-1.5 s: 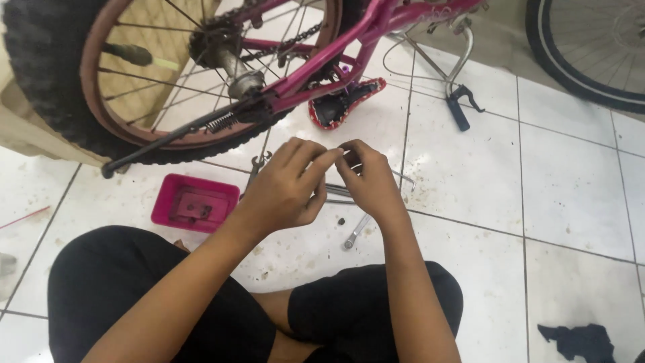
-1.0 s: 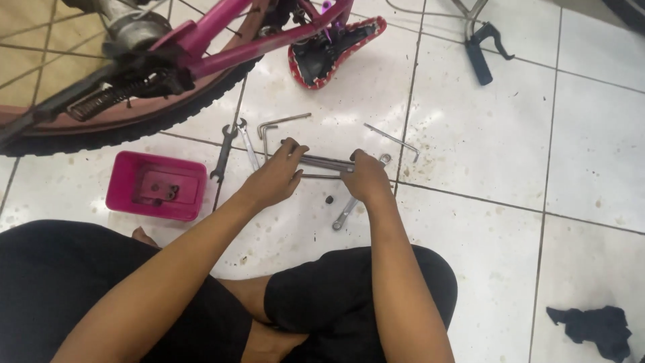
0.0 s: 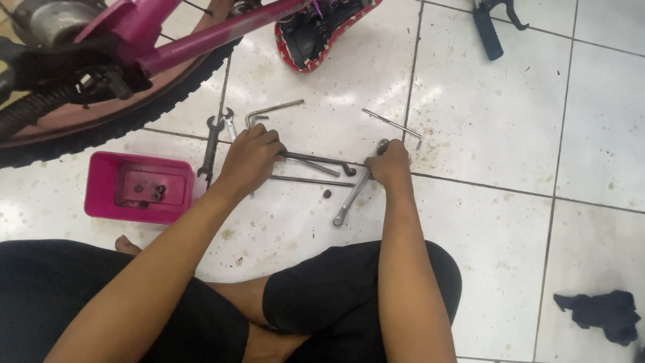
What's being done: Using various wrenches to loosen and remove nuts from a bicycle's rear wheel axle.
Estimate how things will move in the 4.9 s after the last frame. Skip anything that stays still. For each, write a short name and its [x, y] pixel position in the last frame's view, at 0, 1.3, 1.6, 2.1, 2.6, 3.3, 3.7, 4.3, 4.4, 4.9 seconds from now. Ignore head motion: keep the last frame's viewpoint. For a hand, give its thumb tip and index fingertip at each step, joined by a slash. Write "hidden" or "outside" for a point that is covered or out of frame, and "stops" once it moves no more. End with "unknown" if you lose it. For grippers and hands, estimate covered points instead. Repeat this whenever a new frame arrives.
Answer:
large silver double ring wrench: [359, 187] [287, 135] [248, 111] [242, 79] [238, 81] [216, 119] [277, 122] [291, 137] [281, 133] [234, 143]
dark offset ring wrench: [314, 159] hidden [194, 210] stops
left hand: [284, 156]/[282, 153] [158, 183]/[161, 154] [52, 135]/outside [102, 109]/[28, 51] [95, 99]/[48, 46] [101, 98]/[50, 47] [87, 118]/outside [168, 146]/[200, 153] [158, 144]/[197, 149] [110, 178]/[79, 104]
right hand: [371, 161]/[383, 152] [265, 169]/[253, 155] [229, 146]/[215, 134] [233, 103]/[210, 89] [231, 104]/[211, 99] [181, 144]/[165, 143] [277, 114]/[261, 105] [339, 136]/[331, 116] [328, 133]/[349, 96] [238, 168]/[226, 143]

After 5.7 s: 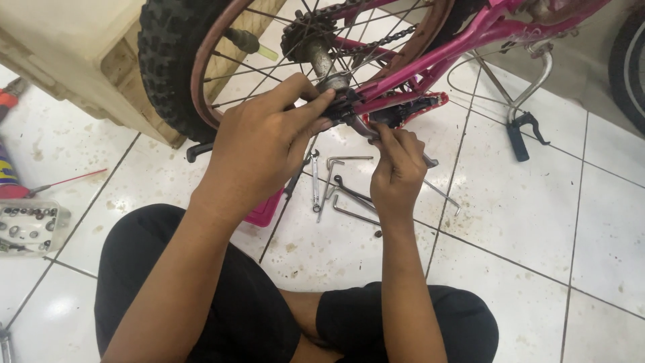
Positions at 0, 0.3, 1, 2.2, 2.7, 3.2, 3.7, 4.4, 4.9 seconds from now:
large silver double ring wrench: [385, 140] [361, 138] [378, 210] [363, 224] stops
black open-end wrench: [295, 179] [295, 179] [295, 179] [364, 178] [380, 182] [391, 172] [417, 179] [380, 176] [377, 128]
left hand: [320, 120]/[328, 95] [325, 124]/[330, 93] [328, 211]/[325, 203] [362, 184]/[361, 175] [373, 154]/[373, 151] [363, 156]/[366, 147] [378, 185]/[377, 182] [342, 138]/[349, 108] [330, 133]/[347, 101]
right hand: [380, 146]/[372, 123] [365, 156]/[360, 140] [379, 195]/[380, 193] [351, 199]/[355, 190] [367, 219]/[365, 198] [392, 190]/[392, 184] [399, 185]/[404, 165] [374, 187]/[369, 169] [380, 136]/[374, 121]

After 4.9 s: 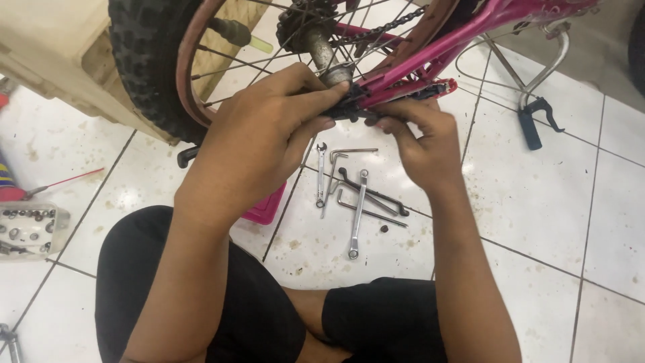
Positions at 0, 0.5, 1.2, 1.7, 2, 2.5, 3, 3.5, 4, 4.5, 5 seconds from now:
large silver double ring wrench: [359, 214] [359, 214] [359, 214] [359, 214] [359, 214] [366, 216] [404, 186] [402, 194] [394, 188] stops
black open-end wrench: [375, 117] [372, 113] [408, 182] [398, 188] [400, 183] [404, 174] stops
small silver combination wrench: [321, 174] [321, 174] [321, 174] [321, 174] [321, 174] [317, 176] [313, 175] [345, 169] [327, 171] [317, 169] [312, 173]
dark offset ring wrench: [374, 194] [374, 194] [374, 194] [374, 194] [374, 194] [374, 194] [374, 194] [374, 194] [374, 194] [378, 188] [382, 179]
left hand: [324, 123]/[341, 88] [326, 124]/[347, 92] [349, 103]/[352, 81] [372, 98]/[391, 81] [393, 206]/[389, 202] [328, 180]/[315, 181] [315, 172]/[309, 172] [340, 169]/[341, 165] [321, 172]/[320, 171] [308, 172]/[307, 171] [346, 162]/[344, 167]
right hand: [380, 126]/[373, 110] [387, 123]/[386, 112] [399, 185]/[396, 181] [393, 196]/[391, 191] [388, 193]/[390, 186] [360, 203]/[364, 205] [395, 172]/[388, 174] [392, 188]/[393, 182] [395, 199]/[399, 191] [369, 200]/[361, 190] [369, 180]/[366, 174]

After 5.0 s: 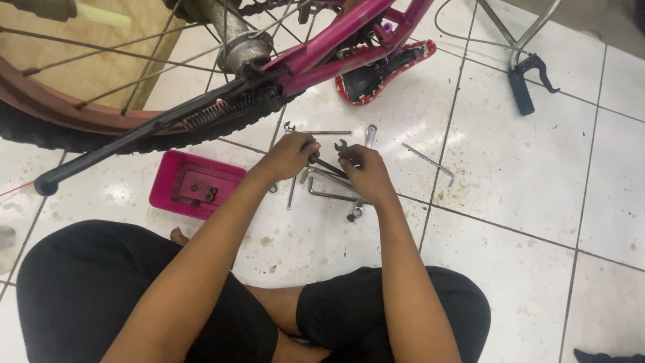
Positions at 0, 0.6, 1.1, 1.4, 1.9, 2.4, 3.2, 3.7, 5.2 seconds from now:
small dark axle nut: [274, 102] [279, 99] [284, 96] [287, 94] [292, 90] [283, 95] [285, 97] [287, 93] [286, 98]
left hand: [315, 144]/[316, 149] [289, 192]/[285, 165] [236, 103]/[224, 99] [237, 101]/[229, 98] [238, 101]/[230, 92] [235, 96]/[227, 90] [236, 100]/[230, 93] [237, 102]/[231, 93] [237, 101]/[231, 99]
right hand: [342, 162]/[339, 154] [313, 161]/[323, 106] [269, 112]/[283, 96] [269, 110]/[288, 91] [274, 106]/[291, 84] [266, 114]/[279, 88] [267, 115]/[288, 82] [269, 109]/[291, 84] [273, 115]/[295, 82]

